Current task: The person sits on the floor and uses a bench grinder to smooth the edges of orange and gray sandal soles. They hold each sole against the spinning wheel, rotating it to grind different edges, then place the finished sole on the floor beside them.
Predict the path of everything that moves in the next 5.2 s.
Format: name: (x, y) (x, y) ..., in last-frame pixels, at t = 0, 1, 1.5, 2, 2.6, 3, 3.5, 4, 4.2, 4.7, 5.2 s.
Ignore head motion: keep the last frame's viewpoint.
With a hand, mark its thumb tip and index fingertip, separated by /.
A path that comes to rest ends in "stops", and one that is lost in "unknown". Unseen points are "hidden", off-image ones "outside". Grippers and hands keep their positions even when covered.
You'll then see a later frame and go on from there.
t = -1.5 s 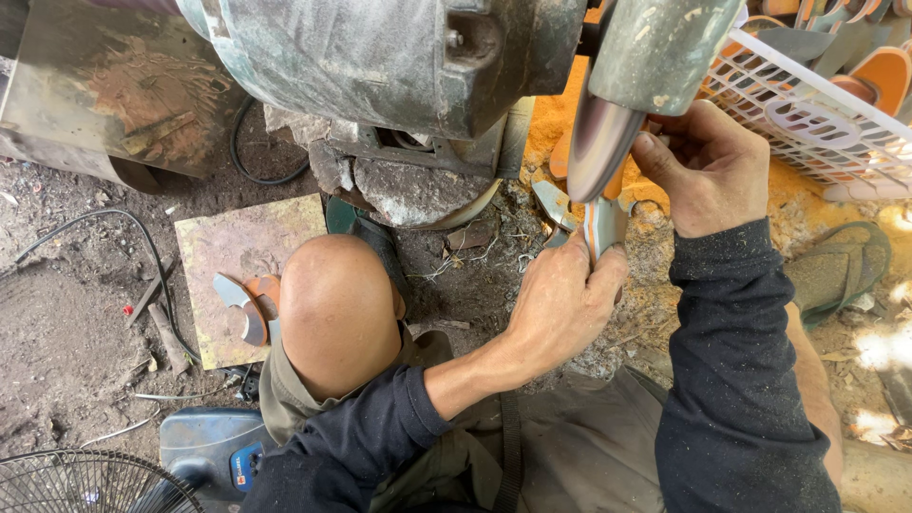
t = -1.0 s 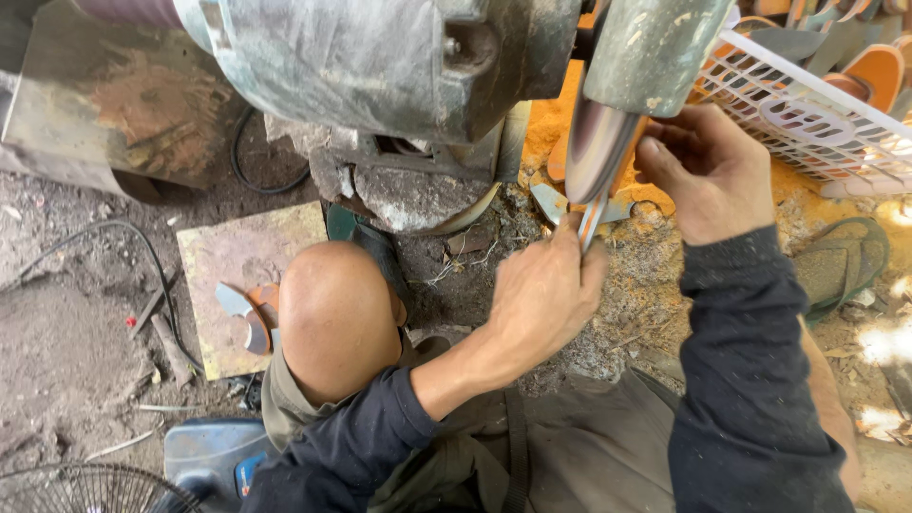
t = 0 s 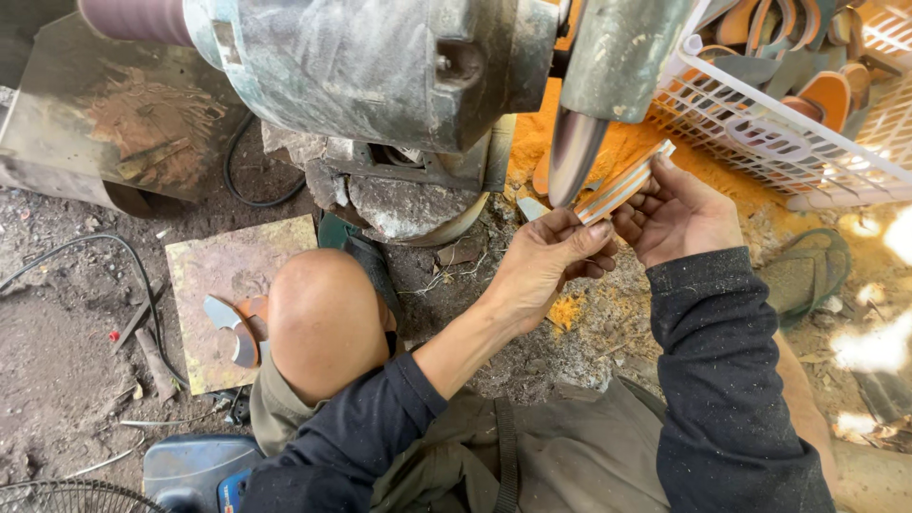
curved gray piece with orange grip: (621, 185) (616, 159) (612, 155) (597, 183) (592, 198) (585, 209) (581, 221) (614, 256) (614, 272) (595, 212) (587, 203)
left hand: (598, 229)/(603, 228) (594, 204)/(600, 213) (600, 201)/(611, 212) (605, 211)/(618, 214) (609, 222)/(618, 225) (605, 235)/(617, 236) (607, 255)/(616, 259) (552, 282)/(536, 228) (560, 302)/(568, 238) (561, 250)/(550, 237) (553, 236)/(541, 225)
right hand: (674, 159)/(641, 161) (655, 137)/(629, 149) (636, 126)/(627, 141) (614, 132)/(613, 136) (597, 148)/(607, 153) (589, 163)/(606, 170) (579, 189)/(602, 193) (651, 219)/(617, 251) (670, 197)/(617, 245) (618, 221)/(654, 158) (606, 200)/(647, 142)

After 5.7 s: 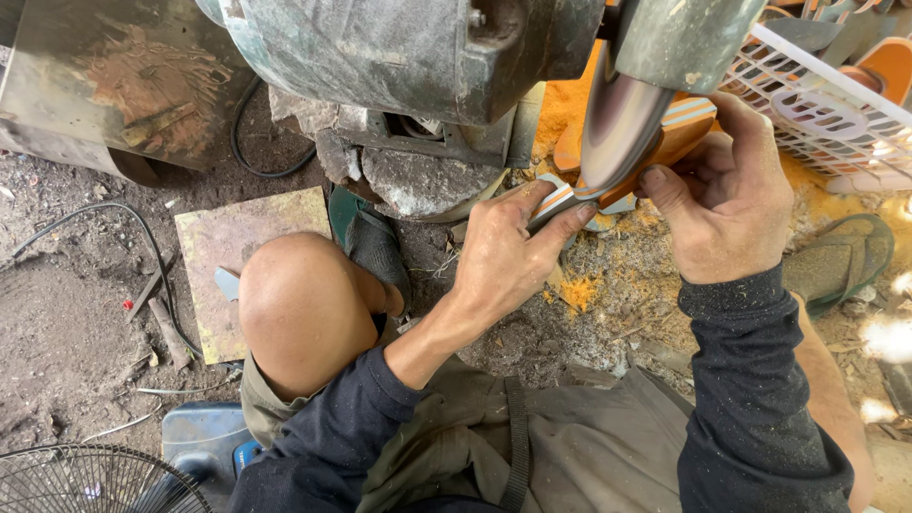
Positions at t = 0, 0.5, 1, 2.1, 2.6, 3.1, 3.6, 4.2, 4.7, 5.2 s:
curved gray piece with orange grip: (633, 174) (629, 174) (621, 186) (598, 195) (593, 198) (576, 217) (612, 215) (616, 197) (610, 201) (603, 206)
left hand: (587, 213)/(572, 205) (579, 216)/(564, 211) (575, 221)/(561, 209) (561, 223)/(535, 216) (555, 228)/(516, 197) (526, 265)/(526, 238) (566, 231)/(544, 191) (574, 201)/(572, 191) (565, 199)/(562, 194) (556, 199)/(553, 199)
right hand: (651, 170)/(704, 100) (641, 171)/(686, 112) (631, 180)/(675, 115) (613, 193)/(644, 144) (604, 203)/(632, 155) (596, 235)/(609, 188) (664, 197)/(681, 169) (669, 183)/(695, 94) (653, 184)/(684, 100) (636, 198)/(678, 126)

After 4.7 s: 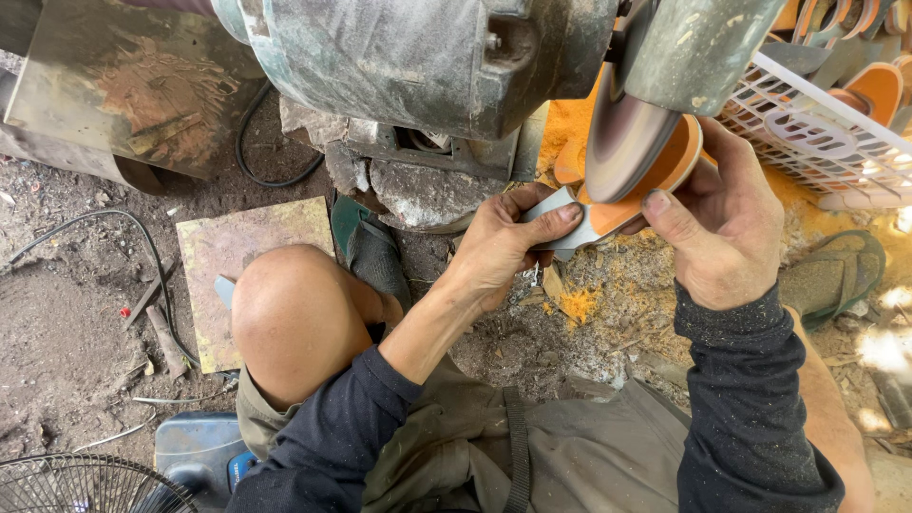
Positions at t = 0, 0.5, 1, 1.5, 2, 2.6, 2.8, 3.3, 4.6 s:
curved gray piece with orange grip: (616, 212) (608, 217) (597, 223) (593, 231) (600, 244) (713, 202) (787, 45) stops
curved gray piece with dark, orange-edged grip: (615, 206) (615, 206) (615, 206) (615, 206) (615, 206) (615, 206) (615, 206) (615, 206) (712, 265)
left hand: (572, 211)/(567, 206) (563, 211)/(559, 210) (551, 212)/(546, 213) (546, 218)/(540, 217) (560, 243)/(540, 220) (559, 259)/(540, 231) (565, 254)/(541, 249) (562, 260)/(545, 243) (666, 293)/(674, 300)
right hand: (658, 196)/(687, 118) (641, 210)/(681, 142) (623, 225)/(670, 168) (614, 238)/(662, 186) (629, 257)/(665, 203) (809, 178)/(797, 175) outside/(909, 143) (574, 248)/(581, 217) (686, 212)/(667, 184)

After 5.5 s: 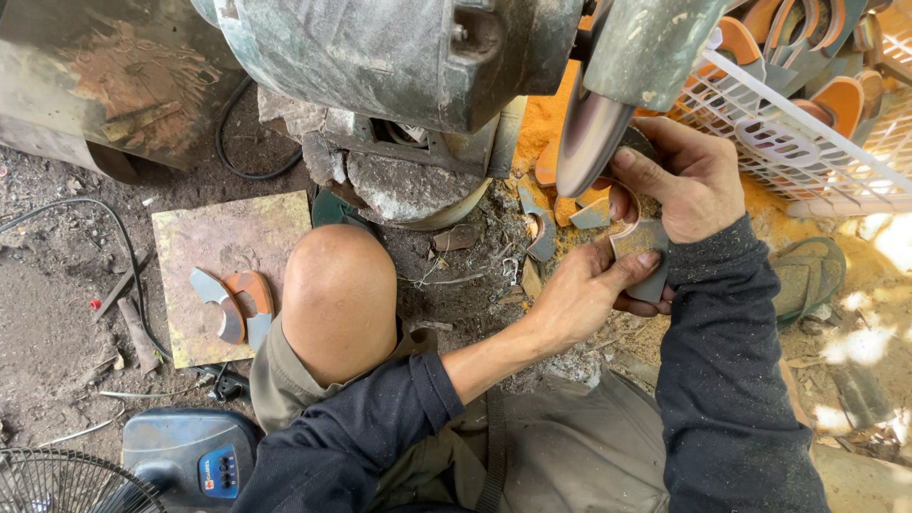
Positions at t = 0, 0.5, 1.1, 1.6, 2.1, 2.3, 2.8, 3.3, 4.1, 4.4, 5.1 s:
curved gray piece with dark, orange-edged grip: (641, 207) (613, 245) (613, 211) (608, 220) (613, 225) (614, 228) (606, 231) (604, 228) (598, 218) (595, 211) (595, 200)
left hand: (646, 253)/(649, 266) (608, 300)/(606, 304) (598, 262)/(579, 216) (646, 251)/(633, 234) (645, 270)/(638, 248) (641, 285)/(636, 274) (633, 288)/(621, 280) (631, 290)/(614, 284) (613, 274)/(600, 285) (609, 262)/(595, 274) (604, 243)/(584, 272)
right hand: (622, 153)/(608, 128) (631, 223)/(606, 206) (636, 197)/(636, 174) (617, 205)/(610, 169) (619, 191)/(607, 165) (621, 192)/(611, 161) (622, 188)/(615, 163) (624, 182)/(621, 156) (624, 168)/(628, 144) (626, 157)/(629, 135) (631, 138)/(634, 124)

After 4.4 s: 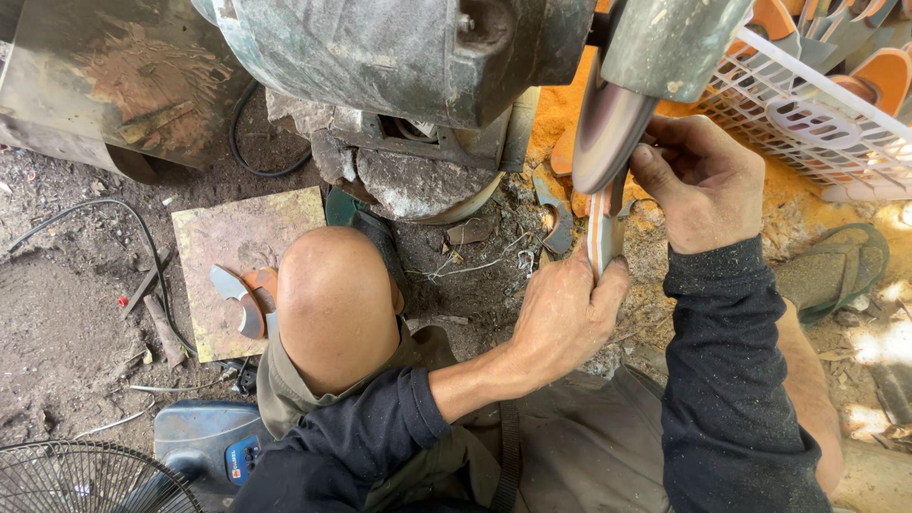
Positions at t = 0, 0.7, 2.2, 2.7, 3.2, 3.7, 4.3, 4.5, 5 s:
curved gray piece with dark, orange-edged grip: (604, 211) (604, 199) (644, 172) (643, 158) (651, 143) (651, 134) (621, 176) (618, 184) (613, 199)
left hand: (620, 264)/(607, 276) (615, 244)/(595, 274) (618, 215)/(621, 212) (609, 197)/(618, 199) (615, 192)/(624, 197) (616, 193)/(635, 197) (623, 207)/(639, 203) (625, 212)/(642, 205) (627, 235)/(643, 219)
right hand: (638, 153)/(641, 129) (644, 132)/(647, 117) (701, 149)/(662, 155) (696, 138)/(661, 155) (691, 129)/(660, 143) (674, 114)/(661, 134) (646, 122)/(644, 126) (638, 132)/(641, 137) (622, 158)/(637, 163)

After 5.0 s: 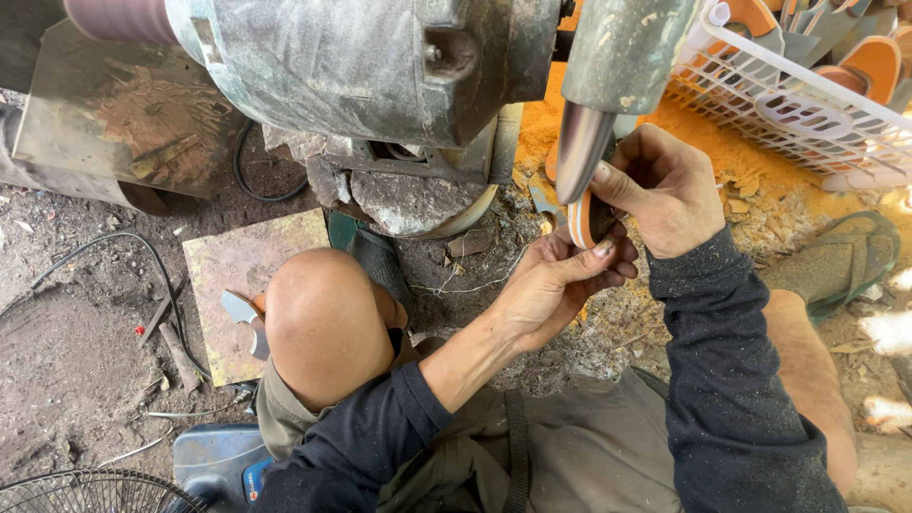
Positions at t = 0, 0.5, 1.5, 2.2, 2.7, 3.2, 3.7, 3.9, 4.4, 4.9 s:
curved gray piece with dark, orange-edged grip: (590, 211) (586, 223) (608, 245) (592, 196) (598, 193) (599, 192) (587, 200) (585, 203) (569, 210) (561, 216)
left hand: (606, 246)/(622, 229) (602, 264)/(615, 249) (562, 268)/(545, 245) (552, 237)/(529, 235) (550, 232)/(530, 225) (549, 233)/(525, 230) (540, 235)/(515, 230) (538, 237)/(513, 234) (529, 240)/(504, 240) (526, 242)/(499, 234)
right hand: (594, 172)/(611, 175) (587, 194)/(607, 194) (740, 162)/(636, 204) (602, 200)/(650, 134) (610, 194)/(654, 127) (606, 191)/(646, 128) (593, 199)/(632, 139) (592, 201)/(629, 134) (583, 208)/(616, 147) (578, 217)/(604, 163)

